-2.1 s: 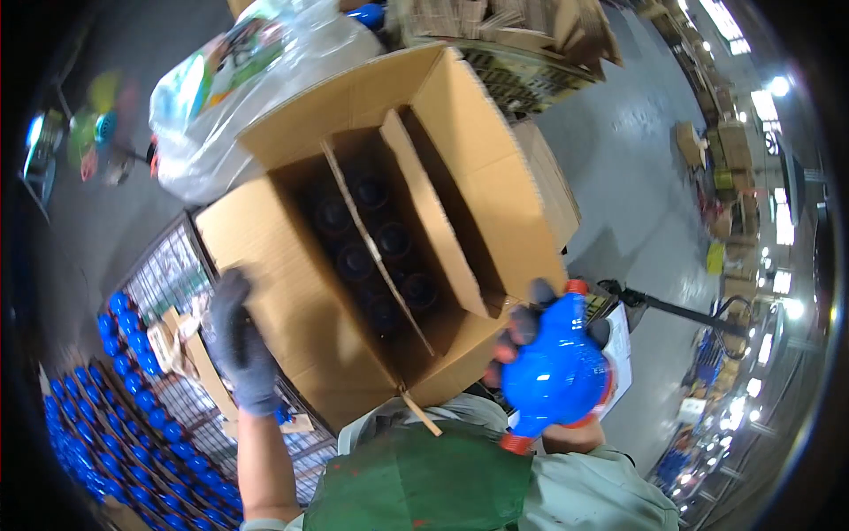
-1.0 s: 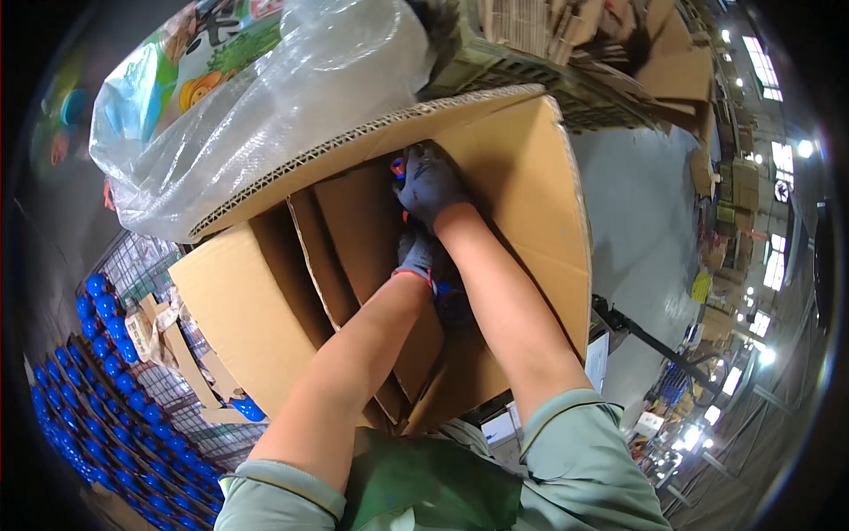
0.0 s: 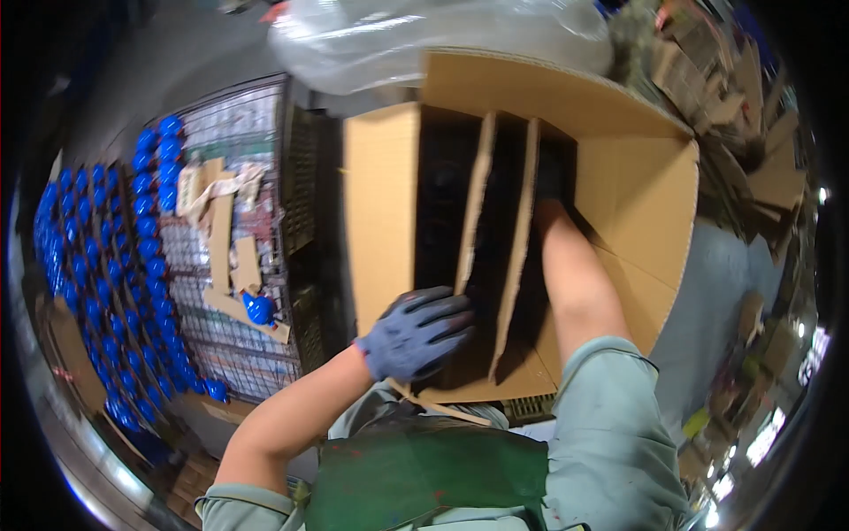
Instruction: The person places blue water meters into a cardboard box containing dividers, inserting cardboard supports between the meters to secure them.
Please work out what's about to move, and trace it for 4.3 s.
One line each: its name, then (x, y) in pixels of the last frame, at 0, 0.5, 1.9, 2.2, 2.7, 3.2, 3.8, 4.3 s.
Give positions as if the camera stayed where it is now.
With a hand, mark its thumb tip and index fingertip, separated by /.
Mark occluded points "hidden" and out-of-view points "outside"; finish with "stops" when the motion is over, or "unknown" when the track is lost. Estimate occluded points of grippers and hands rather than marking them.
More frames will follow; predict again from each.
blue water meter housing: (216, 390) (216, 390) (216, 390) (216, 390) (218, 377) (192, 374) (292, 435) (505, 382)
blue water meter housing: hidden hidden hidden (174, 352) (174, 352) (175, 347) (220, 373) (306, 432)
left hand: (445, 348)/(467, 327) (363, 295)/(346, 267) (282, 385)/(297, 378) (259, 382)/(267, 375) (226, 375)/(214, 380) (186, 349)/(170, 349) (211, 374)/(223, 360) (270, 430)/(300, 401)
right hand: (533, 155)/(535, 145) (394, 266)/(402, 221) (449, 262)/(449, 246) (457, 260)/(443, 253) (283, 350)/(269, 330) (196, 344)/(194, 350) (304, 415)/(298, 400) (516, 354)/(550, 324)

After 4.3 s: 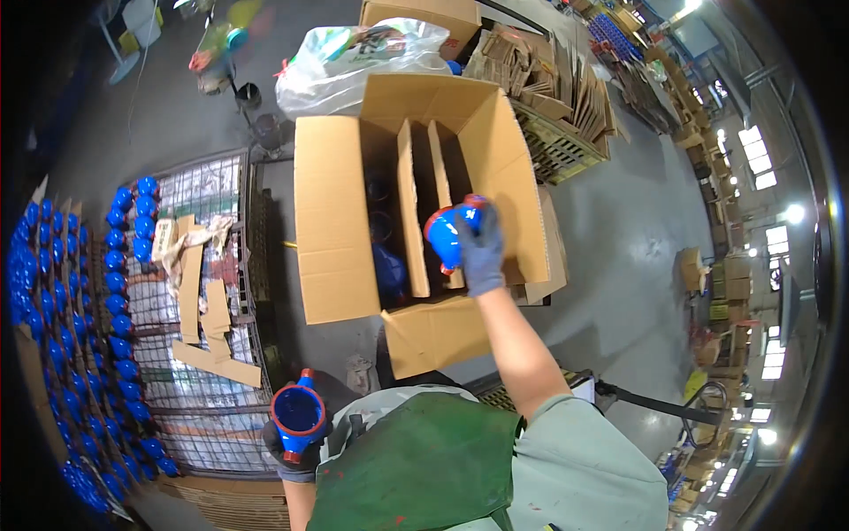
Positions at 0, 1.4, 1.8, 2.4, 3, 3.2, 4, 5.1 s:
blue water meter housing: (454, 232) (431, 258) stops
blue water meter housing: (299, 414) hidden hidden hidden (463, 257) stops
stack of small cardboard pieces: (215, 312) (215, 312) (215, 312) (237, 330) (365, 227) (378, 240) (442, 304) (452, 307)
left hand: (259, 422)/(287, 389) (409, 298)/(398, 294) (279, 273)/(267, 260) (241, 330)/(230, 335) (361, 253)/(351, 190) (367, 269)/(373, 246) (386, 223)/(390, 208) (450, 210)/(455, 210)
right hand: (452, 217)/(466, 199) (435, 247)/(429, 241) (449, 197)/(465, 179) (347, 229)/(352, 184) (345, 256)/(396, 192) (388, 270)/(399, 192) (454, 321)/(457, 306) (471, 294)/(464, 276)

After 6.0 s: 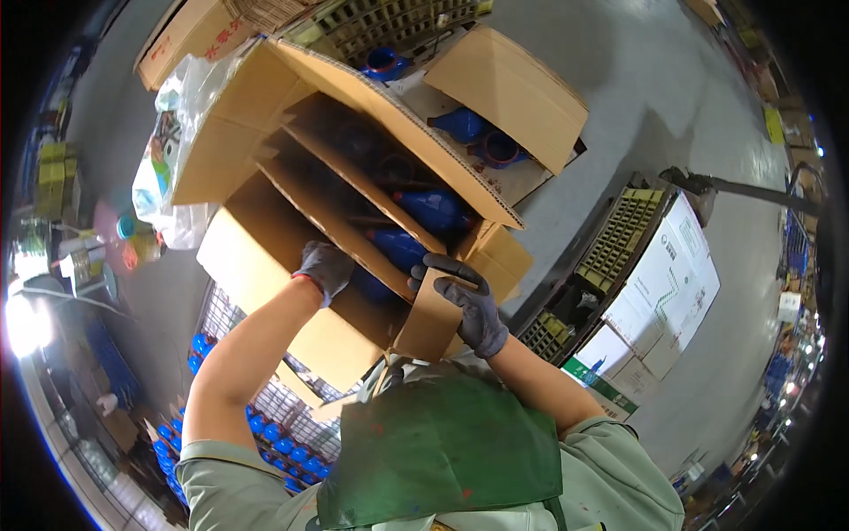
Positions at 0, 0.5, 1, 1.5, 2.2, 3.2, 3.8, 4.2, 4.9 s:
stack of small cardboard pieces: (432, 316) (361, 309) (350, 398) stops
blue water meter housing: hidden hidden (283, 465) (300, 468) (204, 461) hidden hidden hidden hidden
blue water meter housing: hidden hidden (352, 486) (352, 486) (352, 486) (352, 486) (352, 486) (352, 486) (352, 468)
left hand: (353, 250)/(352, 235) (344, 326)/(323, 283) (351, 405)/(340, 398) (316, 449)/(319, 448) (303, 435)/(307, 423) (413, 286)/(410, 266) (389, 467)/(389, 465) (385, 480)/(386, 475) (377, 466)/(374, 460)
right hand: (446, 286)/(433, 258) (371, 281)/(351, 253) (304, 279)/(269, 258) (319, 237)/(281, 222) (291, 309)/(258, 280) (347, 185)/(334, 191) (356, 232)/(349, 187) (358, 211)/(351, 200) (355, 218)/(366, 167)

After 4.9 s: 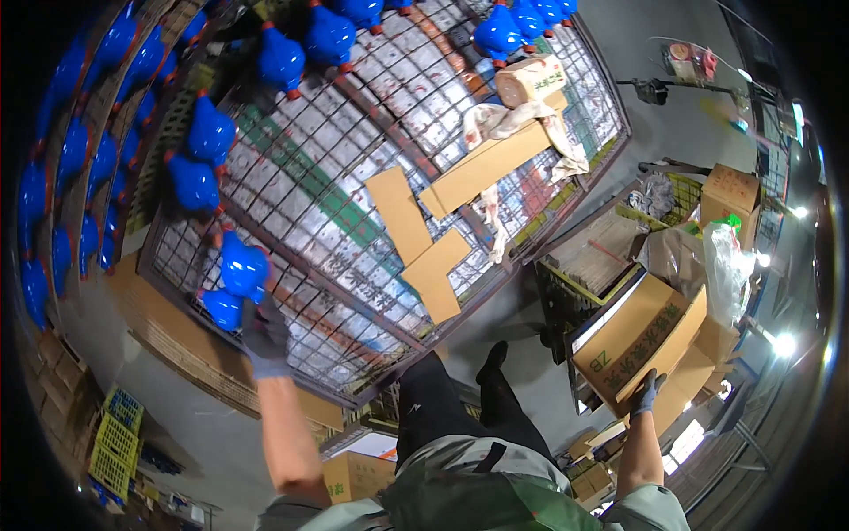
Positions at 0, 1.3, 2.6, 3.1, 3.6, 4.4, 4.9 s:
blue water meter housing: (223, 308) (445, 140) (445, 140) (445, 140) (445, 140) (442, 138) (687, 405)
blue water meter housing: (243, 265) (394, 133) stops
blue water meter housing: (192, 183) (360, 175) (402, 194) stops
blue water meter housing: (211, 133) (211, 133) (660, 435) (665, 350) hidden hidden (655, 361)
left hand: (247, 301)/(253, 287) (378, 194)/(349, 154) (635, 411)/(641, 396) (634, 368)/(638, 358) (638, 413)/(644, 405) (474, 130)/(427, 103) (674, 393)/(668, 385)
right hand: (654, 370)/(660, 370) (647, 368)/(661, 376) (673, 450)/(682, 435) (674, 351)/(675, 348) (616, 316)/(615, 312) (663, 347)/(684, 334) (695, 415)/(701, 388)

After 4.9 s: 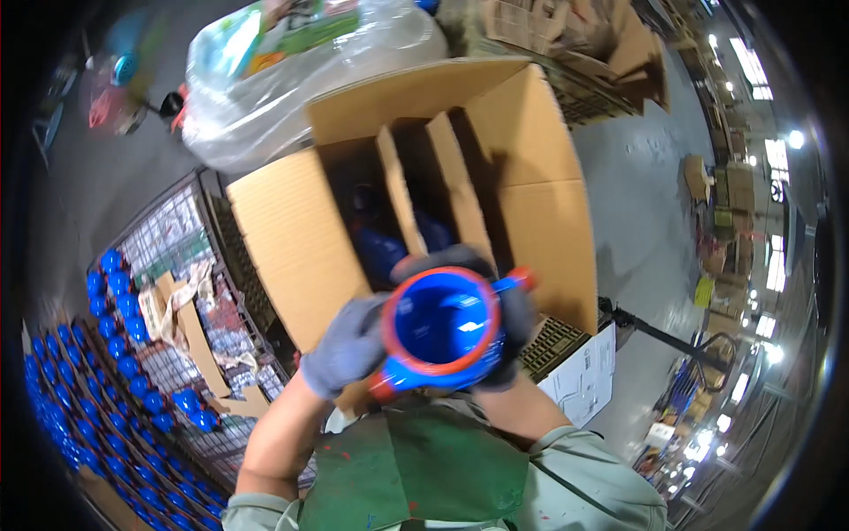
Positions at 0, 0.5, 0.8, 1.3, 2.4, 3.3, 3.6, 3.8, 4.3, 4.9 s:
stack of small cardboard pieces: (255, 401) (255, 401) (255, 401) (255, 401) (416, 288) (429, 357) (422, 334) (414, 309) (407, 316) (408, 298)
blue water meter housing: (444, 332) (512, 195) hidden hidden (487, 228) stops
left hand: (403, 333)/(414, 306) (480, 259)/(476, 243) (477, 284)/(471, 275) (279, 384)/(265, 375) (329, 255)/(343, 205) (317, 105)/(314, 85) (333, 104)/(316, 98) (315, 94)/(312, 91) (323, 79)/(307, 57) (329, 73)/(330, 56)
right hand: (530, 299)/(457, 247) (493, 175)/(514, 158) (457, 192)/(457, 184) (414, 218)/(421, 176) (435, 307)/(423, 283) (441, 336)/(452, 321) (443, 331)/(454, 320) (435, 330)/(448, 320) (445, 343)/(454, 324) (445, 333)/(455, 316)

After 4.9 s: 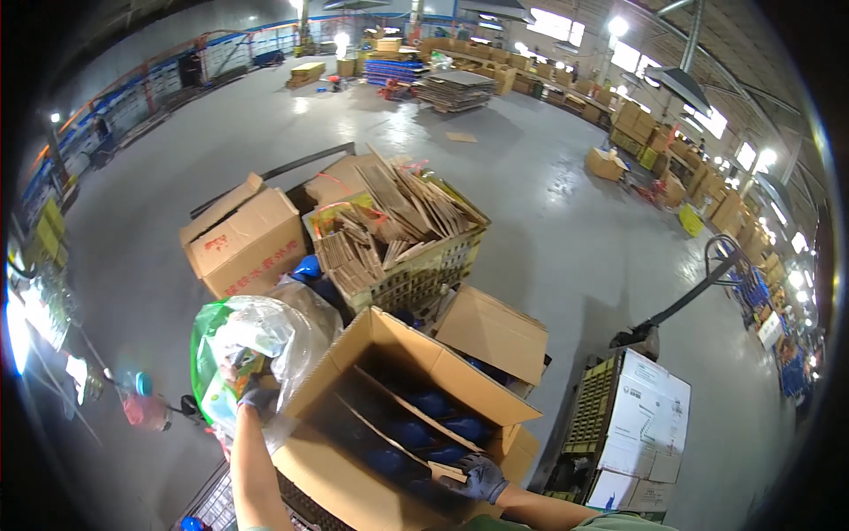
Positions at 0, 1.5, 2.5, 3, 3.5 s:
stack of small cardboard pieces: (447, 473) (453, 490) (451, 472) (472, 491) hidden
bunch of cardboard supports: hidden (454, 493) (446, 476) (465, 493) outside
left hand: (276, 371)/(269, 358) (361, 457)/(360, 448) (435, 444)/(423, 419) (390, 403)/(389, 398) outside
right hand: (443, 482)/(445, 468) (474, 472)/(461, 472) (483, 467)/(461, 467) (499, 486)/(485, 481) (358, 491)/(339, 449)

